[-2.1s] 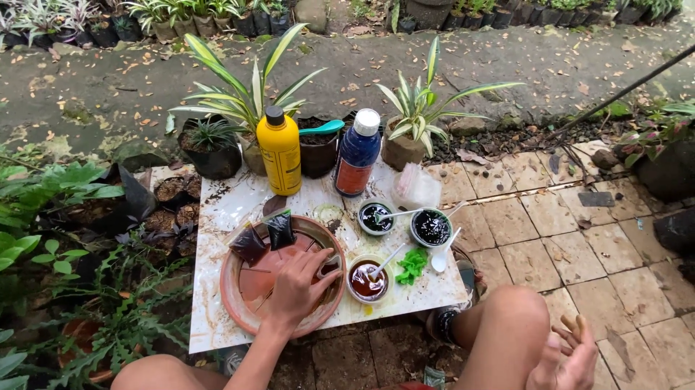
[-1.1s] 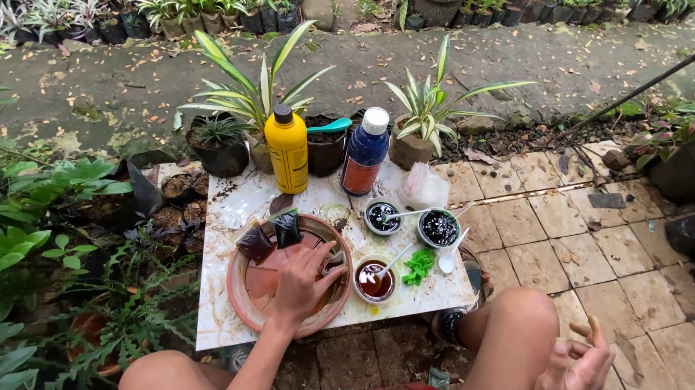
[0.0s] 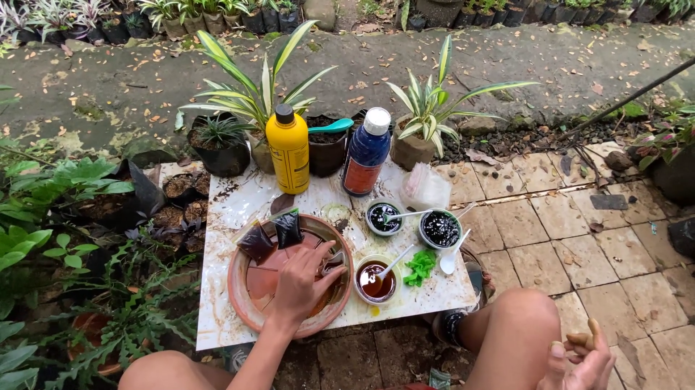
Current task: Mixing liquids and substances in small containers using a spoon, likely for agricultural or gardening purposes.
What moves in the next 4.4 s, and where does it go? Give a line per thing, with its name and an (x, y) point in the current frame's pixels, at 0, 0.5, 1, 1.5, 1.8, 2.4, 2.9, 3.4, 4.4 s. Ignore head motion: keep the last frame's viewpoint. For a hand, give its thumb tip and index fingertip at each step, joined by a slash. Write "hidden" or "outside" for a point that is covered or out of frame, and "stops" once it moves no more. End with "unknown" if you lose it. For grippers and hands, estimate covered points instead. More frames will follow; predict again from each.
right hand: (561, 344)/(593, 322) (571, 341)/(596, 322) (560, 352)/(599, 324) (558, 343)/(592, 320) (570, 338)/(591, 318) (597, 268)/(579, 238) (577, 280)/(554, 247) (415, 269)/(424, 262) (389, 255)/(393, 255)

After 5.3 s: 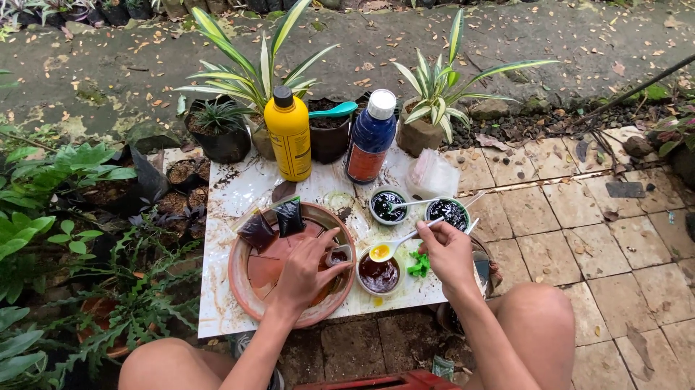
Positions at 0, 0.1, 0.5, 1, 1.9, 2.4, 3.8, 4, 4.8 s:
white plastic spoon: (397, 243) (394, 240) (369, 240) (391, 232) (391, 255) (395, 254) (392, 233) (401, 239) (399, 247)
right hand: (420, 224)/(418, 227) (418, 222)/(415, 225) (389, 231)/(386, 229) (415, 227)/(413, 222) (398, 244)/(398, 245) (406, 241)/(406, 242) (415, 229)/(414, 227) (423, 228)/(422, 229) (417, 234)/(416, 235)

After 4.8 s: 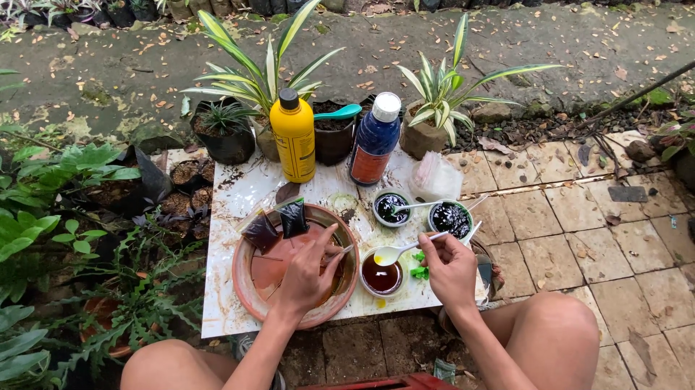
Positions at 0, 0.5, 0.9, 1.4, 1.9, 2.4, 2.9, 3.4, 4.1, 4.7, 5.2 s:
white plastic spoon: (403, 249) (399, 255) (397, 258) (398, 256) (401, 248) (375, 241) (370, 243) (405, 246) (400, 255) (403, 252) (395, 242)
left hand: (341, 258)/(338, 225) (349, 264)/(337, 227) (348, 265)/(334, 226) (348, 267)/(334, 228) (351, 266)/(338, 228) (352, 266)/(338, 227) (350, 264)/(339, 226) (350, 266)/(337, 226) (348, 268)/(334, 227) (350, 268)/(337, 229) (354, 268)/(341, 228)
right hand: (421, 236)/(420, 237) (412, 241)/(412, 243) (408, 244)/(409, 247) (414, 242)/(413, 244) (422, 232)/(421, 234) (396, 235)/(394, 233) (396, 239)/(393, 233) (427, 235)/(425, 236) (407, 248)/(407, 249) (421, 238)/(419, 240) (419, 230)/(415, 232)

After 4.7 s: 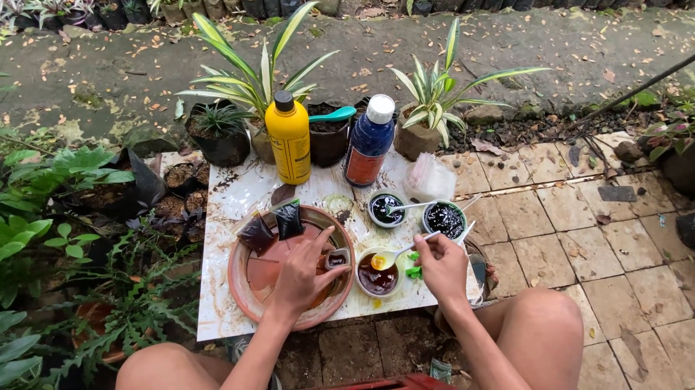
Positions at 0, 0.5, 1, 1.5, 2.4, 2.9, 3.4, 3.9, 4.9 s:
white plastic spoon: (399, 252) (390, 242) (364, 249) (401, 239) (390, 257) (392, 259) (400, 252) (380, 244) (400, 249)
left hand: (346, 269)/(333, 230) (350, 268)/(336, 229) (348, 267)/(333, 226) (343, 262)/(333, 227) (343, 267)/(327, 225) (343, 270)/(326, 226) (345, 272)/(331, 226) (348, 272)/(333, 225) (341, 260)/(317, 223)
right hand: (416, 238)/(414, 240) (414, 230)/(410, 232) (377, 247)/(376, 245) (427, 234)/(424, 233) (405, 246)/(405, 248) (403, 248)/(403, 252) (420, 237)/(418, 239) (402, 237)/(398, 237) (420, 238)/(419, 240)

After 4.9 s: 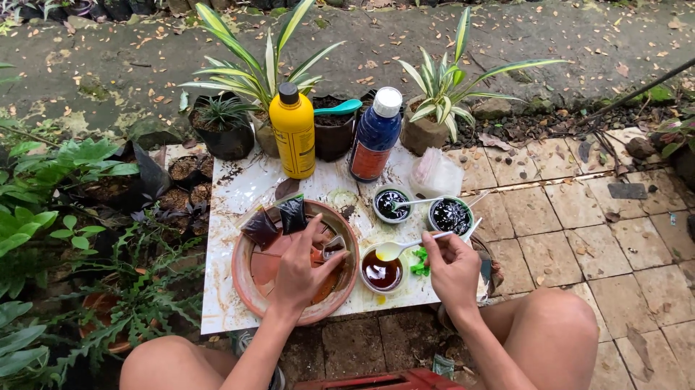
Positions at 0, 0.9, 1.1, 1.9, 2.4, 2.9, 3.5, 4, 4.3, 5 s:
white plastic spoon: (405, 246) (397, 256) (398, 256) (390, 238) (363, 241) (405, 232) (403, 242) (401, 247) (398, 253) (396, 257)
left hand: (345, 256)/(321, 218) (346, 258)/(325, 219) (346, 259)/(325, 220) (349, 260)/(329, 220) (350, 260)/(328, 219) (349, 259)/(338, 238) (350, 262)/(340, 247) stops
right hand: (426, 235)/(425, 237) (410, 245)/(410, 249) (411, 242)/(410, 246) (414, 228)/(411, 229) (382, 241)/(381, 237) (431, 226)/(428, 226) (424, 232)/(423, 233) (419, 235)/(419, 236) (412, 240)/(412, 242) (407, 246)/(407, 248)

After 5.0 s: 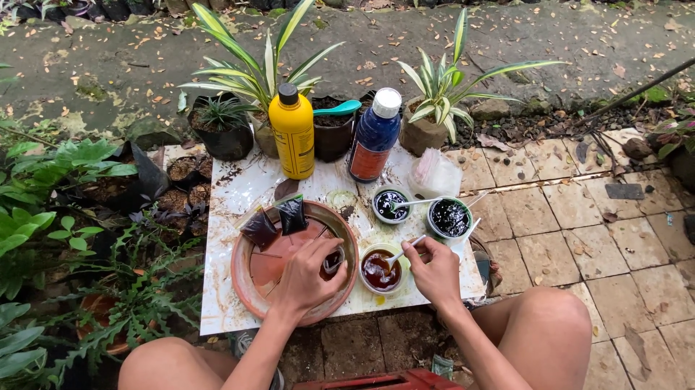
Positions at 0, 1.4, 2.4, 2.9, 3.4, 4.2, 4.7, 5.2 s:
white plastic spoon: (395, 258) (398, 255) (397, 255) (401, 246) (380, 240) (403, 235) (394, 256) (395, 256)
left hand: (346, 264)/(344, 245) (350, 264)/(344, 251) (350, 264)/(347, 235) (351, 265)/(341, 229) (352, 266)/(342, 225) (349, 264)/(336, 225) stops
right hand: (406, 246)/(406, 248) (412, 240)/(410, 243) (409, 242)/(408, 245) (423, 230)/(420, 233) (404, 229)/(400, 231) (427, 227)/(424, 229) (407, 243)/(407, 248) (408, 245)/(407, 249)

